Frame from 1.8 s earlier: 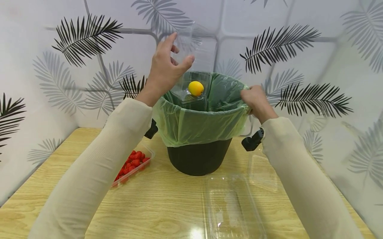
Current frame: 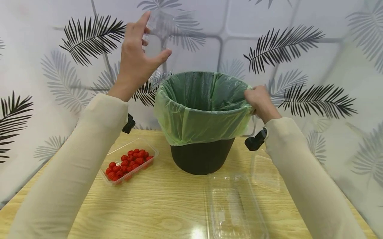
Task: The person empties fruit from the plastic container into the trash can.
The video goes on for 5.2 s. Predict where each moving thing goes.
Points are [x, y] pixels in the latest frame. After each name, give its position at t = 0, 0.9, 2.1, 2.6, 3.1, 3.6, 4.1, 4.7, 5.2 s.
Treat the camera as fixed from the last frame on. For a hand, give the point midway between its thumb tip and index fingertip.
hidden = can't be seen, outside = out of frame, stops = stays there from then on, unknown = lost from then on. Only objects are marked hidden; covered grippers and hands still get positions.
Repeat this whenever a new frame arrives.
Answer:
clear plastic container: [163, 46] [131, 60] [121, 97] [125, 127] [131, 155] [145, 174] [160, 201] [173, 215] [177, 214]
left hand: [165, 38] [130, 50] [109, 85] [112, 109] [119, 132] [138, 154] [156, 177] [167, 186] [169, 190]

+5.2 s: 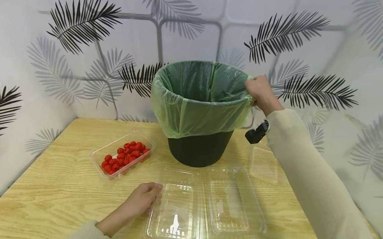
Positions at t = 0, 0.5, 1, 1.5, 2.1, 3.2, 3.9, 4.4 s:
clear plastic berry container: [123, 155] [123, 155] [123, 155] [123, 155] [123, 155] [124, 154] [134, 161] [132, 166]
bunch of red berries: [124, 157] [124, 157] [124, 157] [124, 157] [124, 157] [126, 156] [134, 165] [133, 168]
left hand: [167, 184] [160, 179] [145, 171] [130, 151] [118, 129] [124, 142] [128, 160] [126, 163]

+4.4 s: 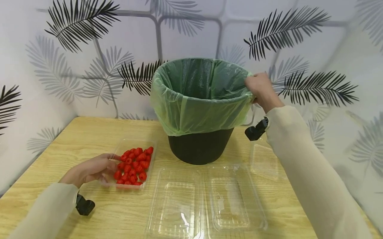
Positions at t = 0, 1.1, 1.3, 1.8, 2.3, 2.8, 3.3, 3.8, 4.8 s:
clear plastic berry container: [132, 164] [132, 165] [132, 165] [129, 154] [120, 135] [113, 114] [114, 91] [116, 77] [152, 57]
bunch of red berries: [133, 166] [135, 168] [134, 168] [131, 158] [121, 138] [116, 117] [115, 94] [115, 80] [149, 62]
left hand: [127, 161] [127, 160] [127, 160] [123, 149] [114, 130] [109, 111] [107, 89] [107, 74] [140, 55]
right hand: [249, 86] [247, 85] [247, 85] [247, 85] [248, 85] [247, 86] [248, 85] [240, 85] [241, 84]

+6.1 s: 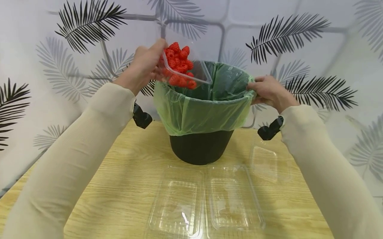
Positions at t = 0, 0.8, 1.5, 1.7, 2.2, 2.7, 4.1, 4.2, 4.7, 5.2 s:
clear plastic berry container: [183, 64] [183, 56] [185, 59] [187, 57] [190, 57] [194, 55] [197, 50] [198, 50] stops
bunch of red berries: [179, 65] [178, 63] [182, 62] [184, 61] [185, 65] [186, 61] [191, 80] [192, 79] [202, 84] hidden
left hand: [170, 58] [170, 56] [174, 55] [176, 54] [178, 55] [183, 54] [187, 50] [188, 49] [193, 51] [192, 50]

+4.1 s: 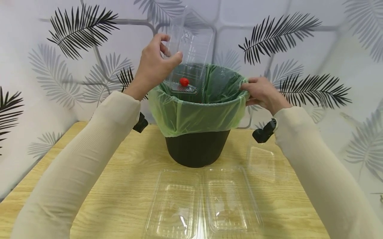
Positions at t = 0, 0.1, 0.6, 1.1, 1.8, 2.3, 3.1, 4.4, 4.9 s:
clear plastic berry container: [189, 52] [190, 53] [193, 52] [192, 52] [166, 40] [130, 43] [102, 76] [122, 162] [123, 170]
bunch of red berries: [184, 82] [185, 82] [194, 86] hidden hidden hidden hidden hidden hidden
left hand: [179, 52] [179, 52] [184, 54] [183, 53] [164, 38] [122, 37] [87, 74] [120, 151] [122, 158]

